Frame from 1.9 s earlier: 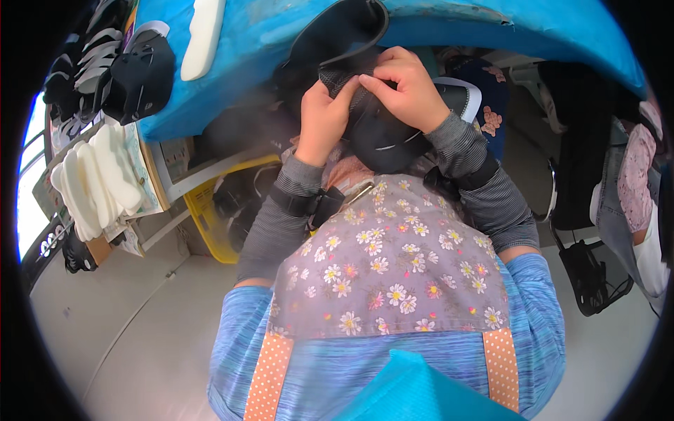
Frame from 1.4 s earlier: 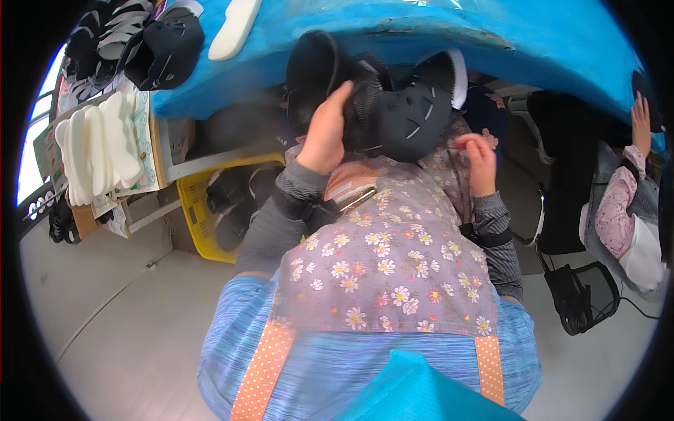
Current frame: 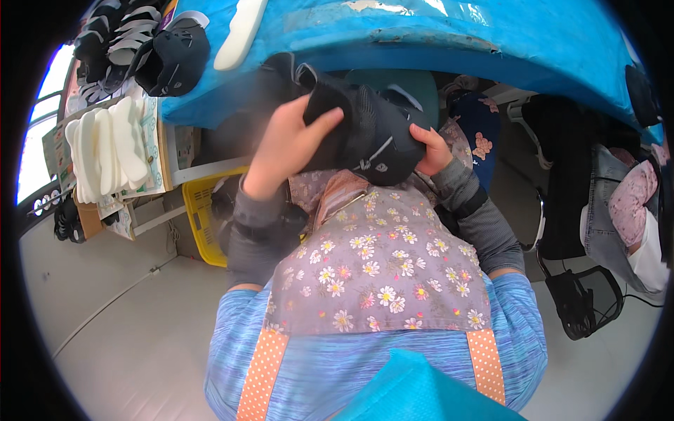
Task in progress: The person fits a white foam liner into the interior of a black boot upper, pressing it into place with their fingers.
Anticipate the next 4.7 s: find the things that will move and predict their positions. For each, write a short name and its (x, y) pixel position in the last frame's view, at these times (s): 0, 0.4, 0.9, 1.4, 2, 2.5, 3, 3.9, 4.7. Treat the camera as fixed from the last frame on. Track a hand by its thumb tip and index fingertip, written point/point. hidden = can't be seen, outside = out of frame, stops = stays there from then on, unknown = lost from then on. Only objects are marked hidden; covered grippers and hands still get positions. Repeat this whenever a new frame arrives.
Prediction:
black boot upper: (363, 124) (369, 117) (380, 122) (381, 123) (382, 127) (384, 123) (383, 122) (384, 121) (365, 112)
left hand: (340, 118)/(333, 108) (370, 58)/(343, 60) (381, 74)/(369, 76) (375, 67)/(359, 73) (367, 81)/(372, 74) (367, 77)/(367, 73) (365, 74)/(365, 71) (365, 71)/(364, 72) (318, 62)/(318, 56)
right hand: (408, 130)/(390, 116) (405, 132)/(387, 113) (405, 131)/(387, 121) (417, 122)/(387, 117) (408, 128)/(383, 120) (408, 128)/(386, 117) (407, 128)/(386, 120) (415, 117)/(387, 111) (391, 134)/(383, 117)

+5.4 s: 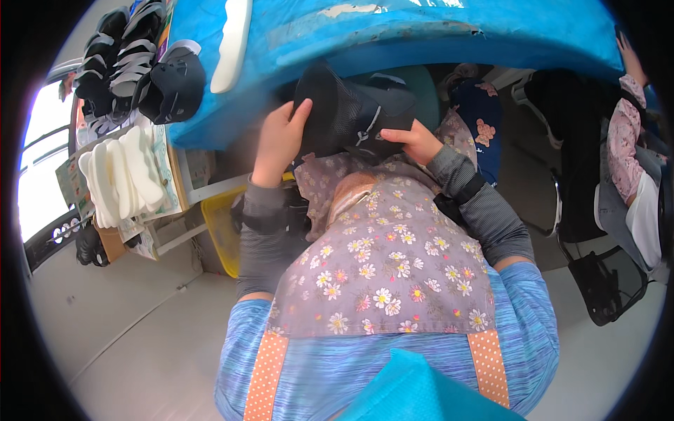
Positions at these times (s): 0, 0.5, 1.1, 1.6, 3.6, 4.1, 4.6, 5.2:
black boot upper: (358, 114) (368, 112) (372, 119) (376, 123) (377, 126) (379, 123) (383, 118) (368, 106)
left hand: (309, 104)/(305, 119) (335, 62)/(324, 78) (349, 79)/(341, 85) (348, 95)/(342, 97) (355, 91)/(352, 90) (352, 87)/(349, 89) (344, 81)/(345, 87) (318, 72)/(326, 85)
right hand: (383, 134)/(372, 117) (394, 128)/(377, 115) (395, 128)/(379, 120) (397, 130)/(382, 118) (404, 119)/(387, 122) (407, 118)/(389, 120) (399, 154)/(378, 132) (391, 142)/(383, 124)

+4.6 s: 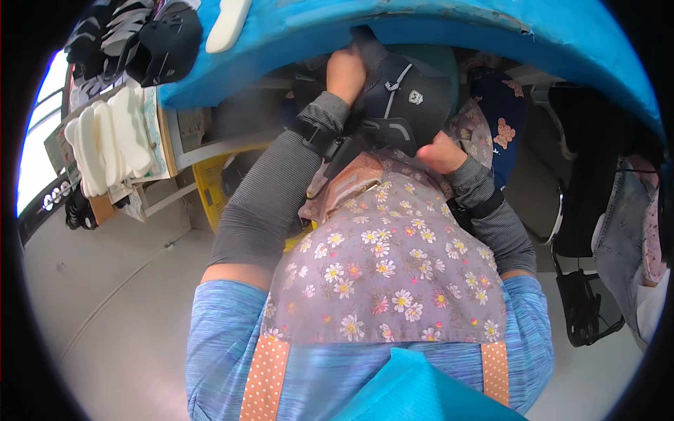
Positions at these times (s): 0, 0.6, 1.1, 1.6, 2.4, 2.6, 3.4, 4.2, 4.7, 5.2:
black boot upper: (398, 97) (384, 83) (382, 85) (401, 91) (396, 96) (396, 102) (394, 105) (395, 103) (396, 106) (397, 99)
left hand: (359, 49)/(359, 55) (331, 37)/(338, 52) (336, 118)/(335, 99) (377, 39)/(386, 23) (396, 37)/(372, 54) (391, 44)/(374, 59) (391, 38)/(377, 54) (386, 38)/(374, 53) (396, 45)/(382, 59) (398, 37)/(375, 53)
right hand: (413, 142)/(392, 113) (405, 127)/(398, 105) (414, 123)/(405, 100) (446, 100)/(424, 84) (448, 93)/(419, 86) (442, 97)/(418, 91) (439, 93)/(412, 88) (439, 93)/(413, 88) (436, 97)/(410, 92) (446, 96)/(420, 90)

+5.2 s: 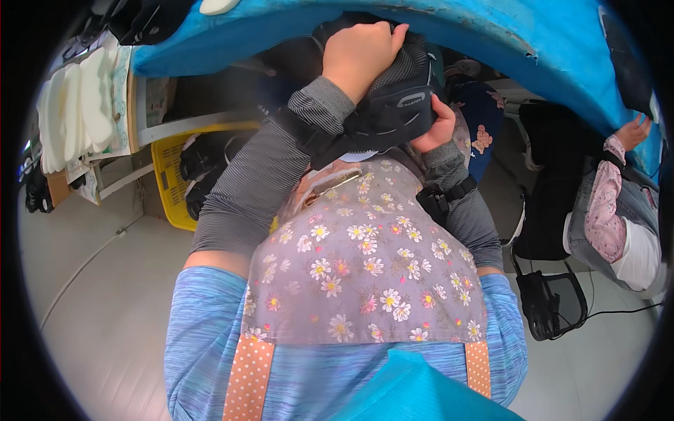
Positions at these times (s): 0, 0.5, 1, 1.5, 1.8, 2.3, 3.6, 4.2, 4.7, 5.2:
black boot upper: (390, 93) (386, 97) (386, 90) (384, 91) (391, 92) (390, 91) (519, 186) (474, 162) stops
left hand: (407, 33)/(378, 44) (395, 43)/(375, 49) (394, 33)/(365, 48) (390, 35)/(368, 52) (392, 32)/(369, 49) (391, 32)/(371, 48) (548, 106)/(531, 72) (516, 92)/(504, 75) (491, 94)/(478, 81) (487, 97)/(475, 84)
right hand: (436, 97)/(412, 87) (423, 98)/(401, 91) (429, 95)/(404, 89) (426, 94)/(401, 86) (433, 94)/(407, 86) (445, 87)/(407, 77) (493, 218)/(514, 150) (458, 200)/(476, 142) (460, 206)/(480, 154) (456, 202)/(474, 154)

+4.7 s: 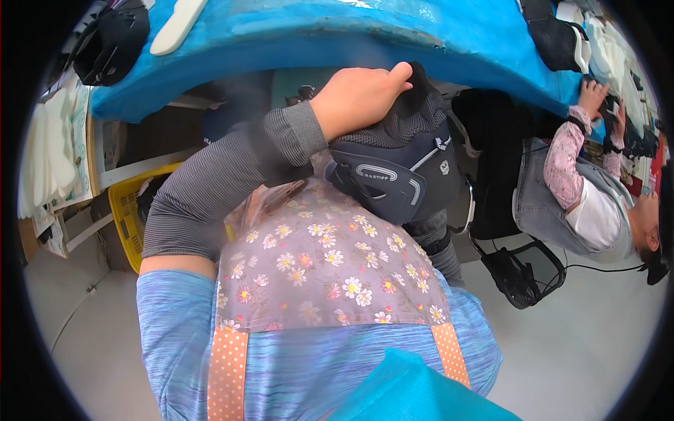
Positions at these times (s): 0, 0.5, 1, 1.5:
left hand: (405, 88)/(392, 80) (402, 92)/(390, 83) (404, 104)/(393, 97) (397, 80)/(397, 67)
right hand: (394, 192)/(403, 142) (390, 190)/(398, 144) (389, 189)/(396, 148) (380, 176)/(388, 139)

